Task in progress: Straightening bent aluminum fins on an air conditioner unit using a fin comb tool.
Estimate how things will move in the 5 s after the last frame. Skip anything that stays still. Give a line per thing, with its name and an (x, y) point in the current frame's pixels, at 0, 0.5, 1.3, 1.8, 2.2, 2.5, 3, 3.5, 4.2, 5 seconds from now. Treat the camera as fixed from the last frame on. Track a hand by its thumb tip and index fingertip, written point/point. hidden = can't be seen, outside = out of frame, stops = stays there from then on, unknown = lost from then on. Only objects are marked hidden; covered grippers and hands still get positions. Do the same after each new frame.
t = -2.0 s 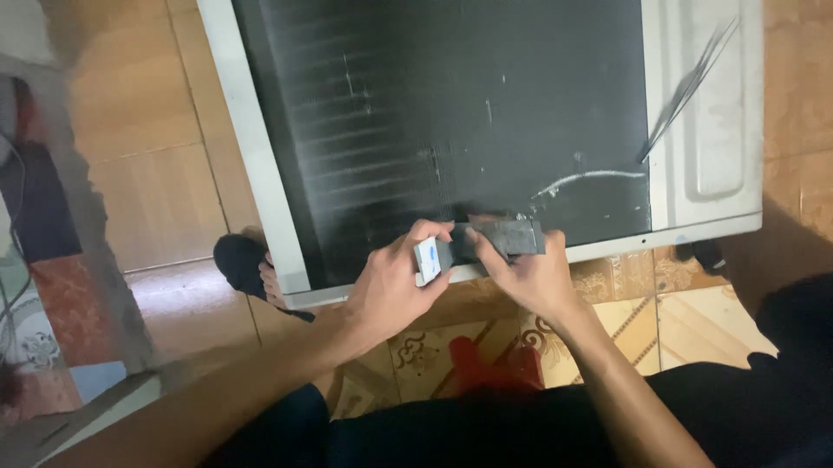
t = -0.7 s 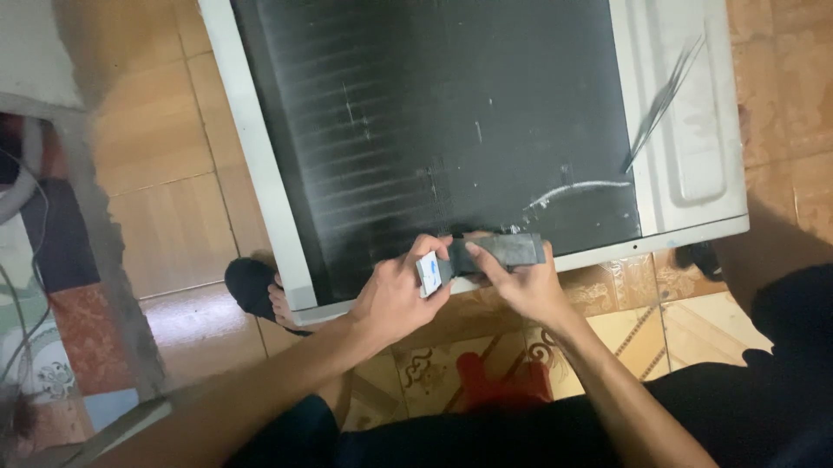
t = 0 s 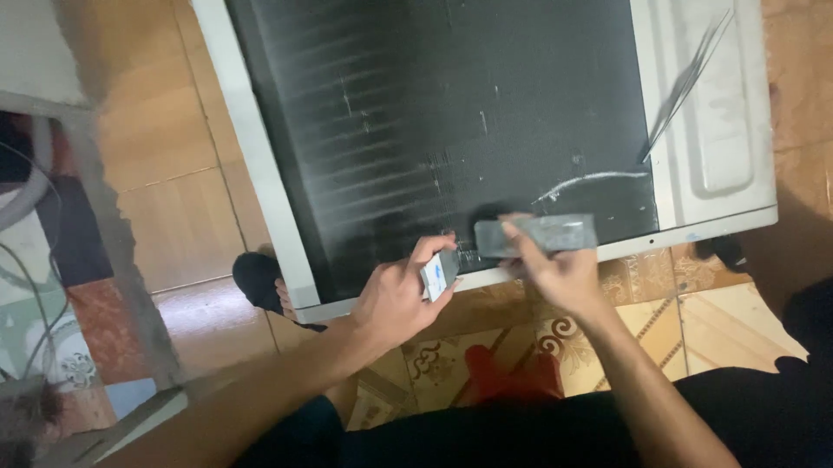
long gray metal blade: (535, 235) (536, 234) (509, 241) (493, 241) (486, 241) (494, 240) (496, 242) (512, 267) (511, 274) (502, 285)
right hand: (501, 228)/(500, 226) (510, 229)/(496, 238) (485, 237)/(483, 233) (468, 237)/(463, 228) (465, 234)/(461, 241) (470, 231)/(460, 234) (475, 237)/(470, 228) (482, 257)/(487, 249) (483, 255)/(484, 254) (473, 255)/(473, 251)

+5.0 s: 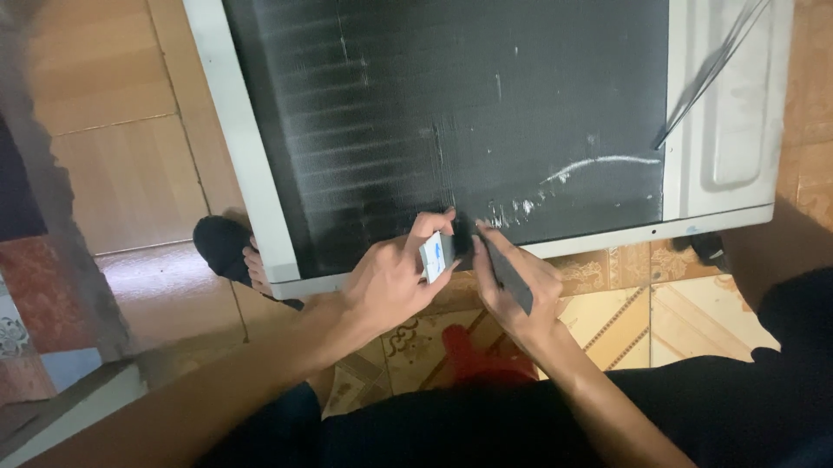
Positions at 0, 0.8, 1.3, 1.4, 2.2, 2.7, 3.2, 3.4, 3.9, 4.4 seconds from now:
long gray metal blade: (505, 270) (502, 234) (506, 227) (508, 229) (522, 225) (526, 222) (516, 220) (511, 218) (498, 224) (474, 234)
right hand: (476, 238)/(477, 233) (479, 224)/(474, 221) (474, 221)/(463, 220) (474, 224)/(466, 219) (496, 219)/(490, 214) (499, 215)/(488, 216) (490, 208)/(485, 207) (482, 205)/(479, 204) (475, 212)/(472, 205) (457, 222)/(471, 255)

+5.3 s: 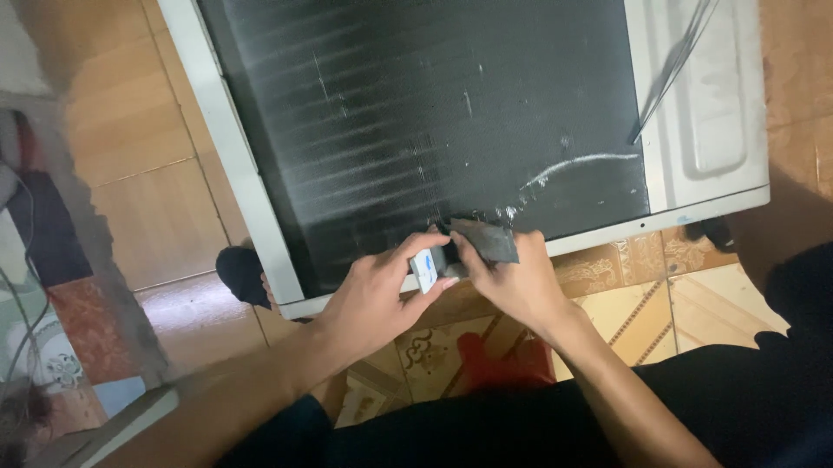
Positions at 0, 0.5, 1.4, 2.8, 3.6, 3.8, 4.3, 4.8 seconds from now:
metal blade with white and blue label: (428, 268) (431, 267) (429, 268) (416, 255) (424, 264) stops
long gray metal blade: (485, 241) (489, 236) (492, 235) (528, 211) (496, 221) (488, 222) (453, 218) (481, 240)
left hand: (440, 285)/(442, 238) (445, 282)/(445, 239) (446, 285)/(444, 240) (429, 276)/(425, 230) (437, 281)/(433, 233) (438, 280)/(434, 236) (439, 277)/(428, 237) (439, 279)/(428, 239)
right hand: (461, 236)/(458, 252) (461, 239)/(460, 270) (465, 236)/(491, 272) (488, 198)/(486, 221) (467, 214)/(458, 212) (463, 213)/(454, 209) (435, 213)/(458, 251) (455, 234)/(457, 267)

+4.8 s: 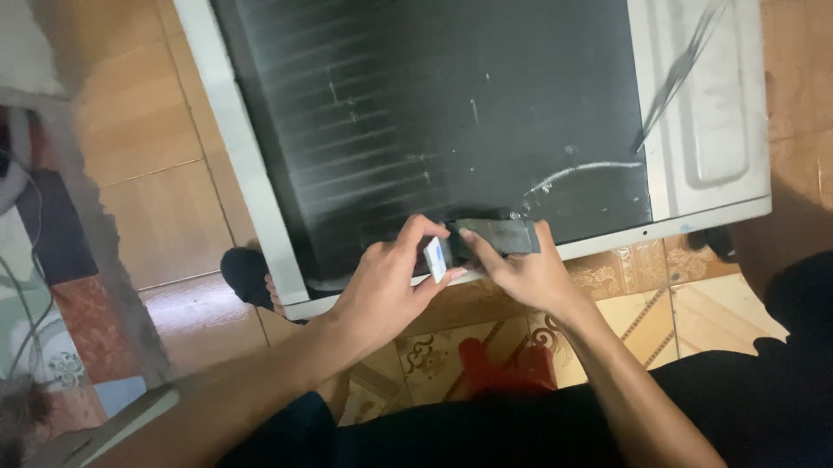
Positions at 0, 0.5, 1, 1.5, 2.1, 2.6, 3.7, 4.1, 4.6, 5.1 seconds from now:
long gray metal blade: (496, 238) (510, 235) (525, 222) (502, 238) (501, 238) (537, 219) (509, 228) (494, 230) (477, 234) (500, 241)
left hand: (453, 277)/(443, 236) (451, 275)/(442, 236) (450, 288)/(444, 252) (458, 289)/(449, 251) (455, 290)/(451, 251) (460, 293)/(451, 253) (453, 283)/(451, 241) (455, 284)/(453, 242) (460, 284)/(450, 238) (456, 283)/(444, 237)
right hand: (470, 231)/(471, 265) (484, 236)/(482, 266) (504, 217)/(487, 224) (481, 224)/(479, 247) (475, 238)/(483, 266) (506, 210)/(498, 207) (486, 219)/(476, 219) (471, 219)/(464, 223) (456, 228)/(468, 258) (476, 237)/(477, 268)

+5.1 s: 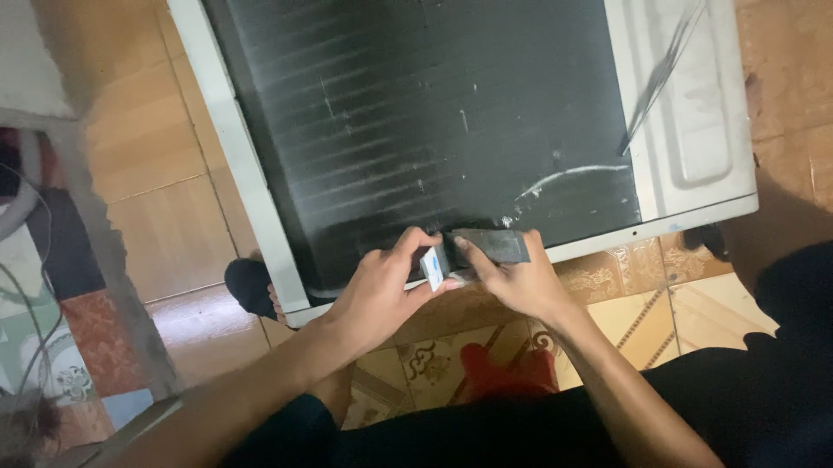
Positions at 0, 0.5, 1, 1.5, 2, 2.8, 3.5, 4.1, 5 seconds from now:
metal blade with white and blue label: (433, 266) (433, 269) (436, 267) (435, 267) (418, 253) (439, 263) (436, 258) (441, 259) (456, 276)
long gray metal blade: (489, 246) (500, 239) (490, 245) (694, 207) (784, 329) (719, 299) (727, 297) (678, 293) (513, 229)
left hand: (448, 288)/(436, 243) (452, 290)/(436, 246) (450, 287)/(438, 244) (451, 292)/(435, 243) (441, 276)/(422, 232) (454, 285)/(439, 239) (453, 279)/(437, 230) (458, 281)/(444, 231) (465, 295)/(459, 251)
right hand: (466, 243)/(469, 273) (479, 237)/(477, 273) (467, 235)/(473, 265) (636, 194)/(638, 189) (716, 328)/(714, 295) (667, 296)/(665, 270) (674, 283)/(670, 250) (619, 291)/(618, 267) (492, 220)/(480, 211)

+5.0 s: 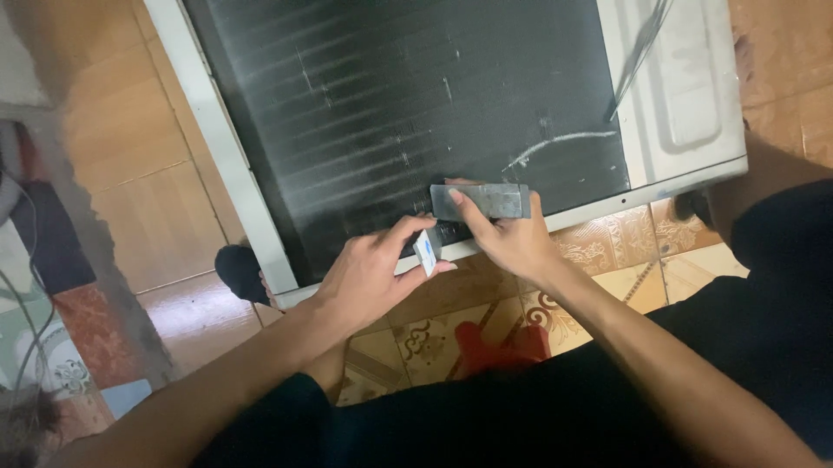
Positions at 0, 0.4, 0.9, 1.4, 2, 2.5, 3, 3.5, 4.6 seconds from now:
long gray metal blade: (480, 202) (475, 204) (455, 207) (463, 205) (474, 202) (464, 207) (462, 205) (470, 204) (481, 226)
right hand: (460, 193)/(449, 186) (452, 197)/(442, 194) (437, 200)/(460, 233) (444, 200)/(467, 240) (450, 190)/(479, 238) (445, 197)/(475, 242) (445, 201)/(473, 236) (447, 201)/(455, 228) (461, 219)/(453, 240)

